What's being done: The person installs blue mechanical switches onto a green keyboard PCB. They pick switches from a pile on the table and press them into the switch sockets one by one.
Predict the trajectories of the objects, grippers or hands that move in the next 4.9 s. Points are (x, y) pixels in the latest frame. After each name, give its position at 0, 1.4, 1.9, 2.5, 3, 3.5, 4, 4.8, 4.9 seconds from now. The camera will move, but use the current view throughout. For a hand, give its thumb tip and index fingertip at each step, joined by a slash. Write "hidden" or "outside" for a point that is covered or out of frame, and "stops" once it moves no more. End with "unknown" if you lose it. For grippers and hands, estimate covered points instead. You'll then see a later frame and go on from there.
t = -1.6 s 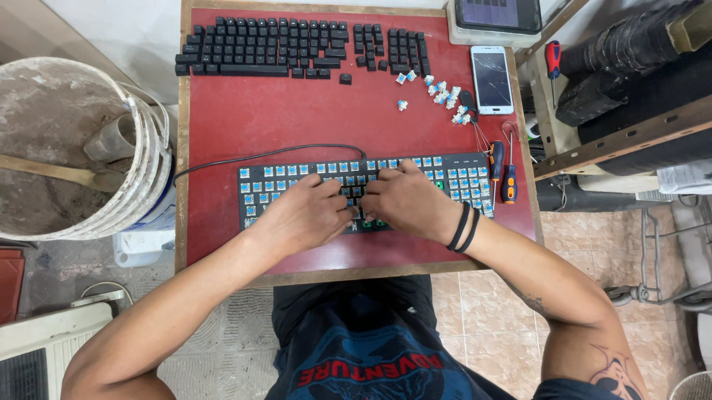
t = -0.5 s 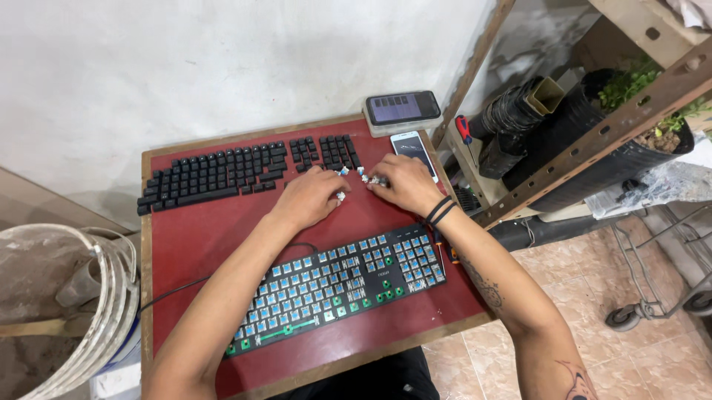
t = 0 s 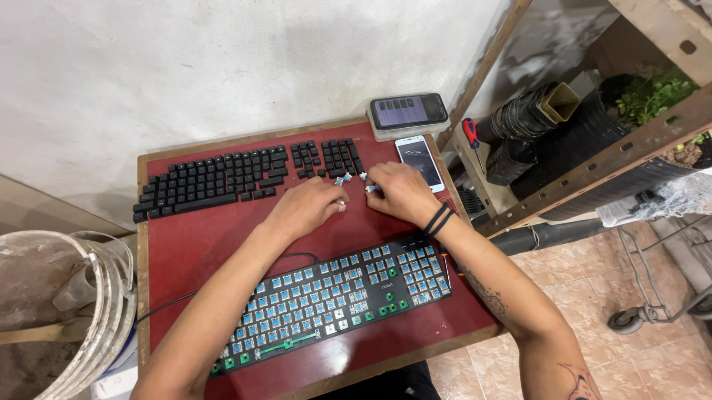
blue keyboard switch: (342, 204) hidden hidden hidden hidden (332, 326) stops
blue keyboard switch: (370, 189) hidden hidden hidden hidden (341, 310) stops
blue keyboard switch: (339, 181) (339, 181) (339, 181) (339, 181) (339, 181) (339, 181) (341, 180) (296, 228) (290, 228)
blue keyboard switch: (347, 177) (347, 177) (347, 177) (347, 177) (347, 177) (347, 177) (350, 176) (332, 223) (332, 218)
left hand: (343, 209)/(342, 205) (334, 333)/(329, 329) (328, 334)/(322, 331) (334, 330)/(320, 335) (334, 348)/(323, 339) (328, 272)/(325, 263) (338, 184)/(339, 171) (289, 233)/(291, 228) (284, 234)/(285, 229)
right hand: (370, 197)/(375, 187) (338, 316)/(344, 315) (340, 315)/(344, 312) (341, 316)/(346, 312) (347, 319)/(347, 317) (366, 239)/(361, 231) (356, 181)/(353, 170) (340, 225)/(333, 218) (340, 222)/(332, 214)

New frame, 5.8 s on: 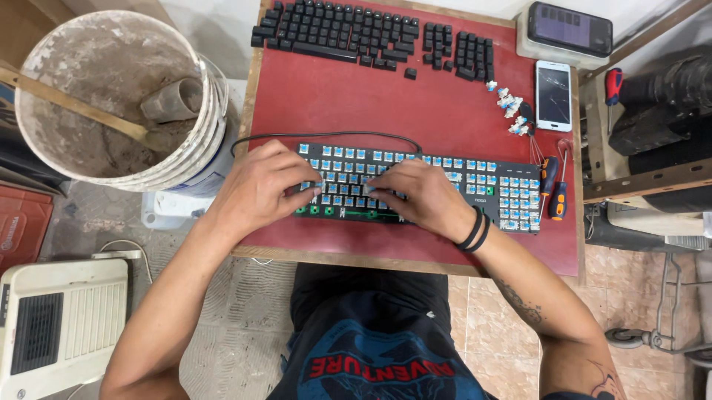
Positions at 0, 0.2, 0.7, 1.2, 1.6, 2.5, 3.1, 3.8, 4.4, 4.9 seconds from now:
blue keyboard switch: (319, 186) (300, 208) (301, 212) (301, 214) hidden hidden (297, 211) stops
blue keyboard switch: (368, 188) (328, 210) (313, 212) hidden hidden hidden hidden (315, 209) stops
blue keyboard switch: (491, 86) (491, 86) (491, 86) (491, 86) (491, 86) (491, 86) (480, 103) (428, 119) (427, 122) (375, 160)
blue keyboard switch: hidden hidden hidden hidden hidden hidden (484, 106) (448, 127) (444, 131) (396, 175)
left hand: (317, 190)/(317, 181) (298, 213)/(297, 203) (298, 216)/(296, 208) (297, 218)/(294, 216) (294, 217)/(286, 217) (467, 101)/(471, 93) (474, 107)/(470, 98) (421, 129)/(428, 113) (420, 128)/(421, 121) (368, 164)/(370, 158)
right hand: (372, 194)/(367, 186) (333, 213)/(335, 206) (315, 217)/(321, 212) (315, 218)/(322, 219) (322, 213)/(325, 214) (504, 111)/(507, 96) (484, 113)/(489, 106) (454, 137)/(451, 119) (447, 133)/(447, 133) (396, 181)/(403, 177)

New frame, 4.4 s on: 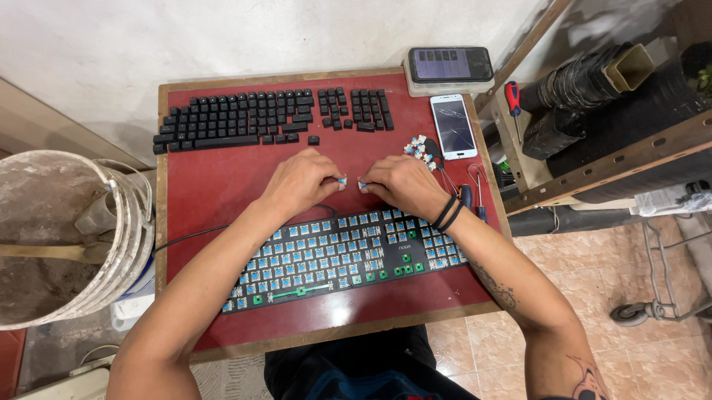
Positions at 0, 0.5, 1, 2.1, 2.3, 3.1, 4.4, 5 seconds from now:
blue keyboard switch: (342, 182) (286, 243) (256, 300) hidden hidden hidden (256, 301) (256, 301)
blue keyboard switch: (363, 186) (313, 249) (296, 287) (299, 292) stops
blue keyboard switch: hidden hidden hidden hidden hidden (399, 153) (356, 280) (357, 282)
blue keyboard switch: hidden hidden hidden hidden hidden (417, 140) (372, 277) (371, 277)
left hand: (339, 188)/(339, 181) (285, 245)/(285, 238) (256, 303)/(253, 301) (263, 301)/(260, 289) (312, 249)/(311, 238) (395, 158)/(395, 151) (357, 285)/(353, 279) (354, 283)/(351, 281)
right hand: (365, 187)/(366, 186) (315, 254)/(320, 250) (297, 291)/(303, 288) (328, 288)/(315, 269) (376, 207)/(372, 198) (420, 148)/(417, 137) (377, 281)/(378, 277) (377, 278)/(377, 277)

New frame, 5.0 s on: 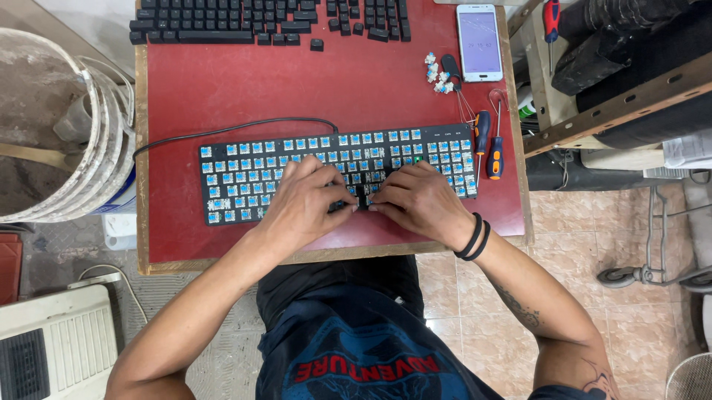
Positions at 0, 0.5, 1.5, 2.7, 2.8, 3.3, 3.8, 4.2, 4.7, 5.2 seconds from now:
blue keyboard switch: hidden hidden hidden (384, 113) (380, 126) (374, 172) (383, 199) (383, 197) hidden hidden
blue keyboard switch: hidden hidden hidden (434, 133) (430, 144) (427, 180) (408, 198) (401, 199) stops
left hand: (352, 205)/(349, 204) (359, 206)/(346, 207) (385, 142)/(386, 131) (385, 117)/(387, 111) (380, 136)/(385, 124) (374, 178)/(377, 167) (388, 203)/(374, 199) (382, 205)/(372, 201) stops
right hand: (377, 203)/(377, 201) (373, 203)/(376, 201) (423, 122)/(417, 119) (431, 135)/(428, 129) (426, 148)/(424, 140) (410, 188)/(420, 175) (411, 202)/(410, 193) (404, 202)/(405, 194) (400, 205)/(405, 199) (401, 200)/(400, 195)

